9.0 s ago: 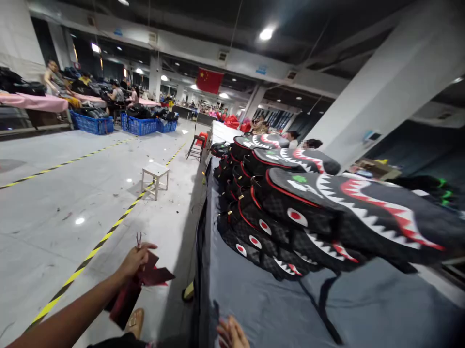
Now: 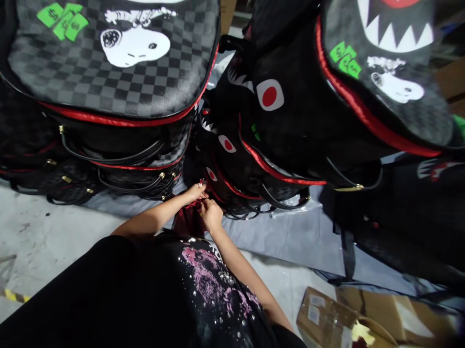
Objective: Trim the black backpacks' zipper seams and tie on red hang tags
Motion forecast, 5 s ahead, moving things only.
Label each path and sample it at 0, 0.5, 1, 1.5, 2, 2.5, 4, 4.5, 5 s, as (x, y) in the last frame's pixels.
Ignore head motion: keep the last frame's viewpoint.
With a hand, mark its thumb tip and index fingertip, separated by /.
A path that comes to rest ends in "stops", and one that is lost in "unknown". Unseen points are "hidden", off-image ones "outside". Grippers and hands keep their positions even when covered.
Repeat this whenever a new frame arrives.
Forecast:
bunch of red hang tags: (190, 217) (190, 210) (180, 206) stops
red hang tag with yellow label: hidden hidden hidden (202, 213) (197, 216) (202, 218) hidden hidden (226, 238)
short stack of black shark backpacks: (407, 222) (407, 222) (407, 222) (407, 222) (407, 222) (407, 222) hidden hidden outside
right hand: (202, 203)/(201, 203) (202, 203)/(202, 204) (208, 214)/(207, 219) (215, 211)/(212, 213) (225, 213)/(224, 207) (229, 209)/(225, 209) unknown

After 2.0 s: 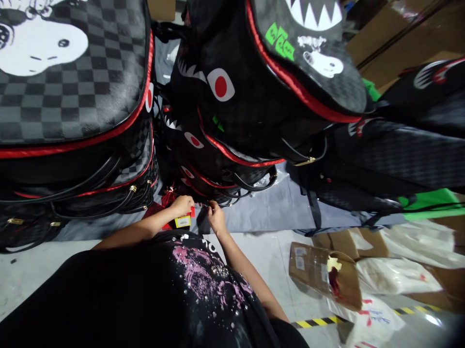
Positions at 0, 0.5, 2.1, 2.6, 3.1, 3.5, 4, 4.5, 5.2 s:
red hang tag with yellow label: (184, 218) (189, 219) hidden hidden (215, 232) (193, 225) (195, 222) (192, 223) (200, 219)
short stack of black shark backpacks: (400, 145) (400, 145) hidden hidden (377, 99) stops

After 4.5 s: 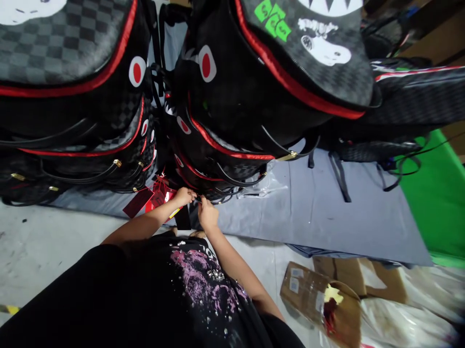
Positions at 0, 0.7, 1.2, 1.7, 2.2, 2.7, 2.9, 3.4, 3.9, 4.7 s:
red hang tag with yellow label: (178, 212) (180, 206) (179, 200) (182, 202) (182, 199) (184, 198) (185, 199) (178, 201) (168, 195) (174, 201)
left hand: (198, 194)/(196, 195) (185, 199)/(186, 194) (188, 196)/(191, 197) (193, 197)/(195, 197) (192, 200)/(195, 201) (192, 199)/(194, 202) (192, 201)/(193, 203) stops
right hand: (202, 202)/(201, 197) (200, 199)/(200, 201) (199, 196)/(198, 196) (197, 195)/(195, 197) (195, 197)/(195, 201) (197, 199)/(193, 201) (196, 200)/(192, 203) (197, 200)/(193, 203) (192, 199)/(195, 201) (194, 200)/(196, 202)

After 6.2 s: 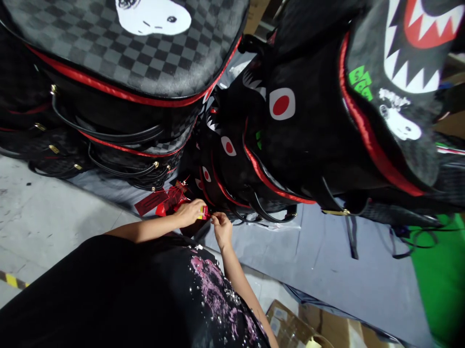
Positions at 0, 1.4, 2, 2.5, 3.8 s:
red hang tag with yellow label: (201, 213) (211, 228) stops
left hand: (200, 211)/(201, 208) (179, 202)/(182, 204) (201, 198)/(209, 197) (211, 209)/(220, 197) (222, 202)/(223, 207)
right hand: (214, 216)/(213, 216) (196, 200)/(197, 194) (223, 210)/(221, 206) (244, 213)/(238, 210) (229, 206)/(223, 208)

